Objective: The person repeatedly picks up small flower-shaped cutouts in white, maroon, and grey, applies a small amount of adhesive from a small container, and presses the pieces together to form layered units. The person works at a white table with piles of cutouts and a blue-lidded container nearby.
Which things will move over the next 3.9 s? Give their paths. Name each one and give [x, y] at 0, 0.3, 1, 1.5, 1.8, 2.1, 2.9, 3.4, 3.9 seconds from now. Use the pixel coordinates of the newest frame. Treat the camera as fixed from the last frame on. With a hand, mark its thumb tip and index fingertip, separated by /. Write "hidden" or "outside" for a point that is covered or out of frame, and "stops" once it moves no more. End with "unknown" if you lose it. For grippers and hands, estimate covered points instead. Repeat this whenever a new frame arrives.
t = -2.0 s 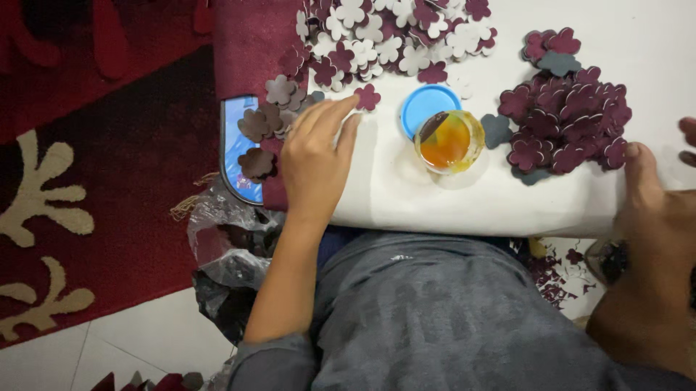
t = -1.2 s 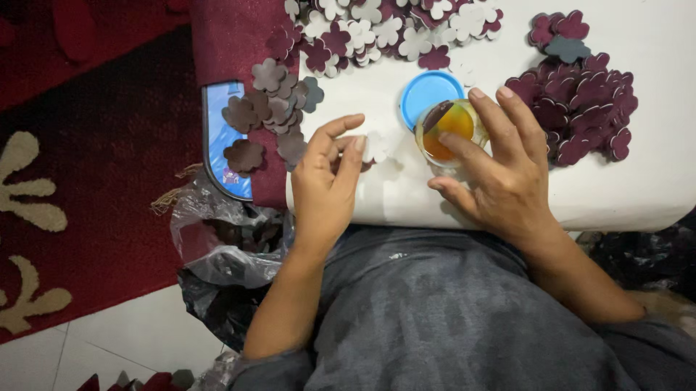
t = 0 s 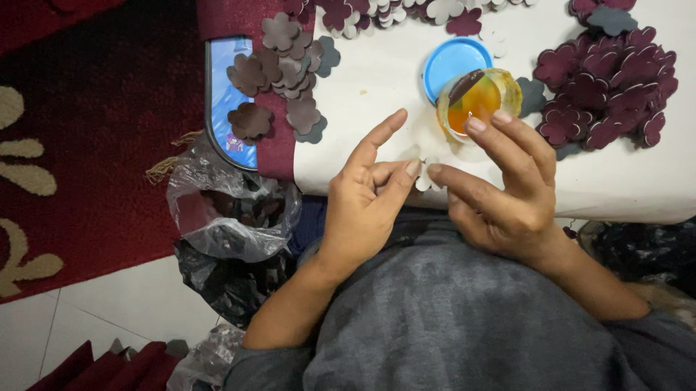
small maroon flower cutout with white back: [426, 176] [425, 173] [428, 189] [426, 187] [426, 185] [425, 182] [427, 186] [428, 185] [445, 197]
brown flower cutout: hidden hidden hidden hidden hidden hidden hidden [339, 115] [403, 169]
bunch of grey-brown flower cutouts: [291, 56] [291, 56] [291, 56] [291, 56] [298, 56] [300, 53] [374, 135] stops
left hand: [415, 167]/[400, 113] [412, 166]/[394, 112] [420, 179]/[424, 140] [320, 99]/[314, 76] [328, 81]/[298, 33] [306, 68]/[309, 50] [333, 120]/[327, 104] [339, 110]/[331, 101] [388, 163]/[395, 131]
right hand: [457, 182]/[434, 171] [460, 186]/[442, 172] [449, 187]/[469, 146] [445, 189]/[462, 149] [445, 188]/[461, 149] [446, 186]/[461, 147] [445, 188]/[463, 149] [447, 186]/[465, 150] [470, 195]/[485, 137]

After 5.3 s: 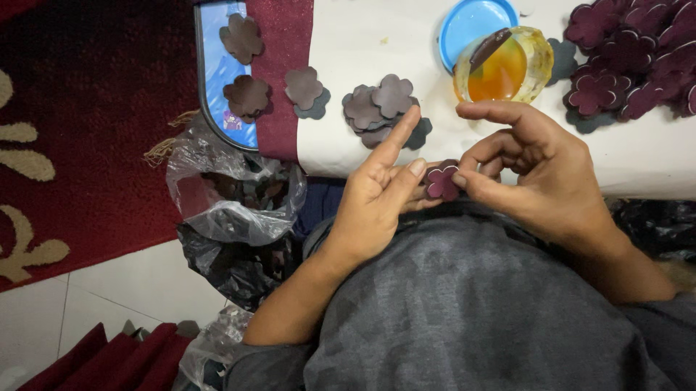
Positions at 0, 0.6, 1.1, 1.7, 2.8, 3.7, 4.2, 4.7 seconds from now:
small maroon flower cutout with white back: [443, 182] [440, 182] [442, 176] [441, 173] [668, 64] hidden hidden hidden
brown flower cutout: [437, 178] [438, 177] [440, 171] [441, 168] [667, 67] hidden hidden hidden
small maroon flower cutout with white back: hidden hidden hidden hidden hidden outside [406, 75] [401, 117]
left hand: [420, 166]/[413, 110] [432, 175]/[405, 108] [428, 171]/[398, 102] [439, 179]/[398, 102] [417, 42]/outside outside [397, 80]/[388, 57] [390, 116]/[389, 97]
right hand: [464, 181]/[466, 110] [460, 176]/[466, 108] [468, 177]/[475, 108] [464, 174]/[468, 110] [666, 83]/[691, 69] [561, 113]/[595, 76] [445, 139]/[477, 86] [457, 141]/[489, 84]

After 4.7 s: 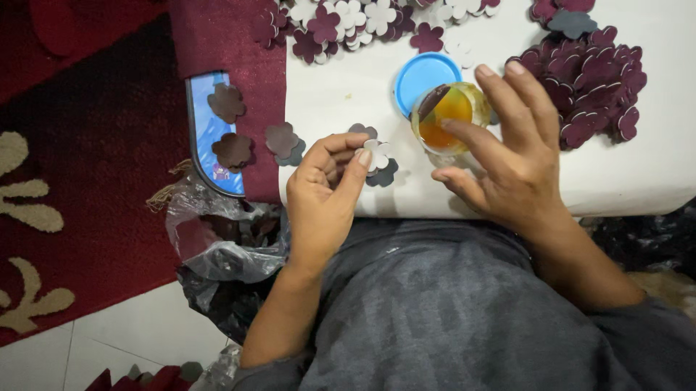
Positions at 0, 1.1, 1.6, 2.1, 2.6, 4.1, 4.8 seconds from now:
small maroon flower cutout with white back: [375, 155] [418, 178] [417, 181] [422, 190] [423, 185] [419, 207] [430, 196]
brown flower cutout: hidden hidden hidden hidden [294, 136] [388, 158] [416, 183]
left hand: [366, 155]/[363, 138] [397, 178]/[384, 129] [397, 180]/[385, 128] [343, 163]/[344, 138] [305, 145]/[280, 123] [366, 159]/[374, 150] [393, 184]/[390, 136]
right hand: [428, 173]/[452, 121] [449, 186]/[424, 176] [467, 179]/[460, 165] [436, 187]/[453, 169] [439, 186]/[451, 164] [440, 209]/[447, 169] [453, 192]/[457, 146]

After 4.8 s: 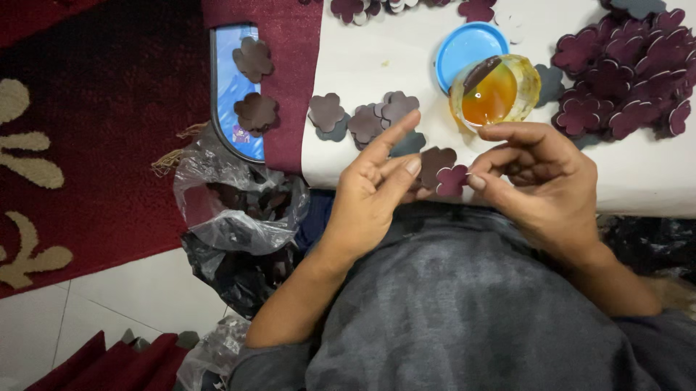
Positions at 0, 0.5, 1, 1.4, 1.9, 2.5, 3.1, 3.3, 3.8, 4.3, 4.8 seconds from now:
small maroon flower cutout with white back: [452, 180] [447, 188] [444, 187] [443, 186] [441, 187] [442, 188] [501, 175] [500, 172] [481, 175] [470, 182] [426, 196]
brown flower cutout: [436, 166] [439, 184] [439, 185] [440, 183] [439, 182] [438, 184] [434, 174] [441, 166] [434, 166] stops
brown flower cutout: [252, 59] [252, 59] [252, 59] [252, 59] [252, 59] [252, 59] [252, 59] [252, 59] [260, 62] [321, 73] [411, 139]
left hand: [416, 165]/[416, 114] [426, 178]/[418, 117] [424, 171]/[414, 108] [438, 189]/[410, 111] [435, 187]/[405, 111] [425, 176]/[412, 116] [433, 166]/[425, 122] [443, 156]/[444, 118] [277, 67]/[258, 46] [304, 85]/[305, 76] [411, 156]/[407, 150]
right hand: [477, 178]/[487, 130] [470, 186]/[470, 128] [467, 186]/[467, 127] [463, 187]/[466, 129] [460, 184]/[470, 125] [466, 186]/[480, 127] [526, 164]/[566, 115] [522, 163]/[561, 109] [508, 167]/[539, 115] [499, 178]/[531, 121] [442, 196]/[447, 149]

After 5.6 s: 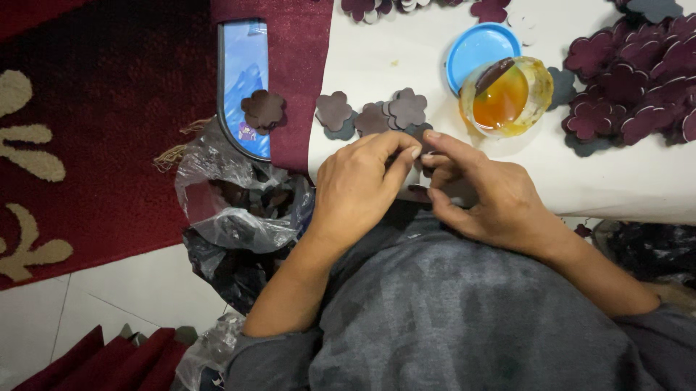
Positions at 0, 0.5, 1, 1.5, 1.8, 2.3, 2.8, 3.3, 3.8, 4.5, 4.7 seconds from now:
small maroon flower cutout with white back: [421, 192] [423, 194] [449, 195] [482, 162] [475, 160] [447, 161] [443, 159] [442, 161] [437, 160] [441, 166] [444, 167]
brown flower cutout: [422, 148] [368, 122] [424, 154] [440, 166] [440, 160] [441, 159] [442, 161] [440, 163] [437, 161] [442, 162] [444, 163]
left hand: [413, 151]/[410, 149] [346, 120]/[350, 114] [410, 165]/[400, 125] [423, 170]/[433, 131] [411, 164]/[407, 113] [419, 168]/[411, 113] [416, 169]/[408, 115] [420, 167]/[408, 115] [427, 166]/[399, 111] [433, 170]/[419, 115] [434, 171]/[422, 119]
right hand: [433, 192]/[430, 129] [439, 196]/[440, 117] [472, 197]/[500, 103] [509, 156]/[541, 90] [501, 155]/[539, 91] [475, 160]/[509, 98] [468, 158]/[505, 98] [465, 158]/[503, 94] [478, 154]/[509, 97] [459, 177]/[493, 105] [458, 172]/[487, 102]

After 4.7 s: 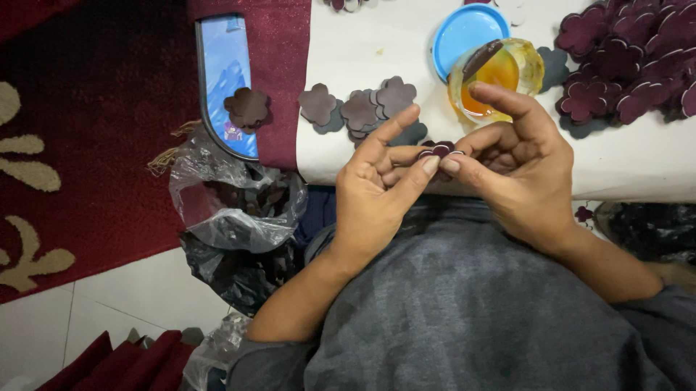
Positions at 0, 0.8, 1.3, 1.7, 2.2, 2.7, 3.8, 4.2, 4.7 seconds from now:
small maroon flower cutout with white back: [438, 156] [435, 156] [429, 152] [433, 156] [420, 154] [415, 157] [447, 172] [426, 180] [425, 189]
brown flower cutout: [437, 153] [434, 152] [428, 150] [432, 154] [419, 150] [412, 161] [411, 159] [411, 177] [412, 183]
left hand: [428, 162]/[413, 108] [426, 162]/[405, 111] [419, 159]/[415, 126] [422, 164]/[421, 126] [414, 163]/[408, 119] [398, 158]/[394, 110] [391, 148]/[363, 90] [405, 159]/[382, 99] [401, 163]/[380, 98]
right hand: [452, 161]/[479, 88] [451, 158]/[472, 90] [474, 151]/[516, 87] [451, 166]/[499, 95] [434, 153]/[473, 114] [421, 165]/[444, 142] [472, 177]/[548, 91] [452, 175]/[507, 81] [449, 181]/[484, 85]

